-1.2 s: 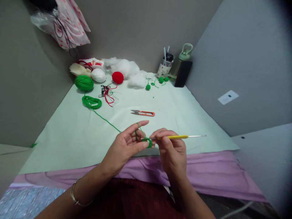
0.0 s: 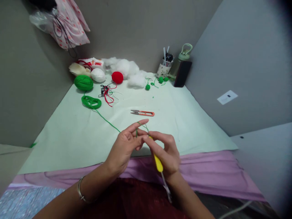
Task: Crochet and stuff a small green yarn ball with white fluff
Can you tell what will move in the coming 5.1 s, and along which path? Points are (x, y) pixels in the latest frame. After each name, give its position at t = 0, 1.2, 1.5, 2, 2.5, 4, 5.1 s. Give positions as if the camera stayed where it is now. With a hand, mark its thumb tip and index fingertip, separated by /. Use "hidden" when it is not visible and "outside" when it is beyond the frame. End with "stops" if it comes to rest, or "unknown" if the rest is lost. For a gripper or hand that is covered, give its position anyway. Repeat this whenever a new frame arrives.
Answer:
yellow-handled crochet hook: (158, 162) (175, 134) (174, 133) (150, 131) (135, 143) (154, 106) (145, 114)
small green crocheted ring: hidden (143, 139) (145, 139) (135, 129) (129, 125) (126, 118) (122, 121)
green working yarn strand: (110, 124) (110, 123) (110, 123) (107, 121) (104, 118) (100, 113) (101, 115)
left hand: (150, 135)/(148, 120) (146, 135)/(148, 122) (146, 136)/(148, 126) (135, 124)/(134, 123) (138, 127)/(138, 111) (133, 115)/(126, 103) (128, 120)/(129, 122)
right hand: (149, 145)/(145, 138) (163, 132)/(159, 132) (164, 132)/(161, 133) (142, 131)/(138, 121) (144, 112)/(142, 114) (149, 107)/(147, 110) (139, 115)/(137, 123)

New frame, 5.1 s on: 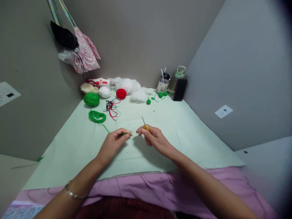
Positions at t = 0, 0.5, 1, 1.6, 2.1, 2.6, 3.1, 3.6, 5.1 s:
yellow-handled crochet hook: (147, 128) (140, 145) stops
orange thread snips: hidden (146, 127) (140, 131) (143, 130) (146, 129) stops
small green crocheted ring: (125, 134) (126, 132) (132, 134) (135, 132) (157, 109) stops
green working yarn strand: (107, 129) (104, 127) (106, 128) (106, 129) (106, 132) (105, 131) (119, 137) (121, 128) (123, 125)
left hand: (131, 134)/(132, 136) (127, 129)/(127, 128) (133, 131)/(132, 123) (135, 130)/(134, 127) (135, 136)/(137, 140) (136, 134)/(132, 145) (131, 119)/(129, 126) (121, 104)/(120, 102) (106, 82)/(103, 81)
right hand: (141, 130)/(139, 136) (149, 129)/(144, 128) (138, 135)/(136, 139) (139, 133)/(137, 124) (156, 111)/(156, 104) (135, 137)/(134, 138) (133, 125)/(131, 118) (132, 119)/(134, 126) (137, 116)/(138, 122)

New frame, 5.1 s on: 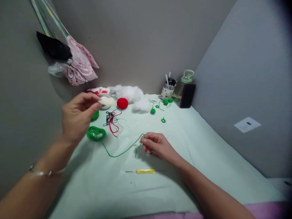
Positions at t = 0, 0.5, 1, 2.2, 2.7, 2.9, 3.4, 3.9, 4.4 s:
yellow-handled crochet hook: (146, 172) (146, 172) (146, 172) (146, 172) (145, 168) (168, 172) (172, 161) (176, 166) (167, 167)
green working yarn strand: (125, 151) (123, 153) (139, 148) (112, 172) (96, 167) (99, 166) (105, 167) (120, 167) (114, 161)
right hand: (141, 139)/(142, 146) (151, 139)/(150, 143) (150, 144)/(149, 148) (145, 184)/(150, 196) (156, 173)/(149, 175) (162, 175)/(160, 182) (169, 150)/(159, 156) (184, 154)/(170, 148) (189, 161)/(177, 157)

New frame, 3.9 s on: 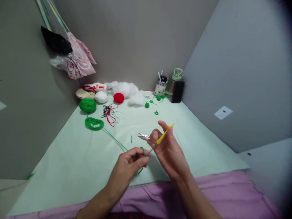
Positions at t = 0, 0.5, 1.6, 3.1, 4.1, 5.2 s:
yellow-handled crochet hook: (163, 136) (157, 140) (157, 141) (170, 145) (160, 154) (169, 149)
green working yarn strand: (119, 143) (113, 138) (112, 138) (120, 141) (118, 140) (136, 143)
left hand: (148, 156)/(148, 157) (134, 146)/(131, 153) (136, 145)/(138, 140) (140, 156)/(147, 153) (144, 149)/(150, 143) (134, 147)/(134, 139)
right hand: (169, 127)/(159, 123) (173, 132)/(165, 132) (158, 146)/(151, 146) (155, 143)/(154, 142) (141, 160)/(142, 163) (150, 146)/(151, 148)

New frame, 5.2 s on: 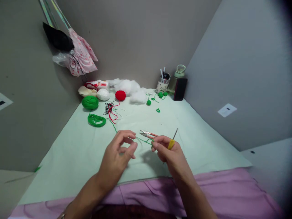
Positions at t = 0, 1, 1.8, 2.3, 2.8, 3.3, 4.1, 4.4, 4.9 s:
yellow-handled crochet hook: (171, 145) (183, 148) (178, 155) (170, 172) (179, 150) (157, 152) (179, 144) (172, 161) (176, 161)
green working yarn strand: (138, 139) (123, 134) (122, 135) (124, 136) (120, 139) (120, 138) (119, 135) (121, 136) (119, 135)
left hand: (136, 143)/(136, 135) (139, 144)/(144, 134) (143, 140)/(145, 138) (153, 157)/(151, 137) (151, 156)/(151, 147) (145, 153)/(143, 167) (149, 153)/(141, 129) (155, 162)/(145, 133) (151, 154)/(144, 131)
right hand: (152, 142)/(153, 144) (161, 142)/(160, 142) (176, 143)/(159, 151) (153, 161)/(150, 161) (172, 147)/(168, 164) (147, 154)/(149, 161) (175, 139)/(164, 154) (156, 157)/(153, 162) (161, 161)/(152, 161)

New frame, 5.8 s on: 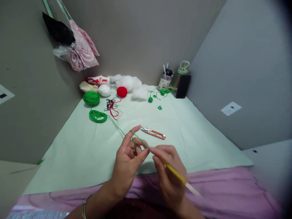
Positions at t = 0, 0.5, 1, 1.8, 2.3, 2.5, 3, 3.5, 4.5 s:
yellow-handled crochet hook: (174, 172) (172, 162) (183, 162) (184, 155) (180, 157) (181, 155) (187, 164) (192, 155) (167, 180)
green working yarn strand: (119, 128) (121, 132) (121, 132) (119, 133) (120, 135) stops
left hand: (149, 147)/(139, 126) (151, 146)/(149, 130) (149, 145)/(148, 130) (152, 149)/(150, 132) (156, 153)/(154, 136) (157, 153)/(152, 135) (153, 147)/(154, 137) (153, 148)/(155, 136) (156, 147)/(154, 133)
right hand: (155, 156)/(149, 149) (158, 157)/(153, 152) (167, 156)/(161, 150) (176, 151)/(167, 150) (165, 153)/(161, 152) (163, 152)/(160, 150) (167, 154)/(161, 151) (172, 150)/(167, 149) (158, 155)/(152, 150)

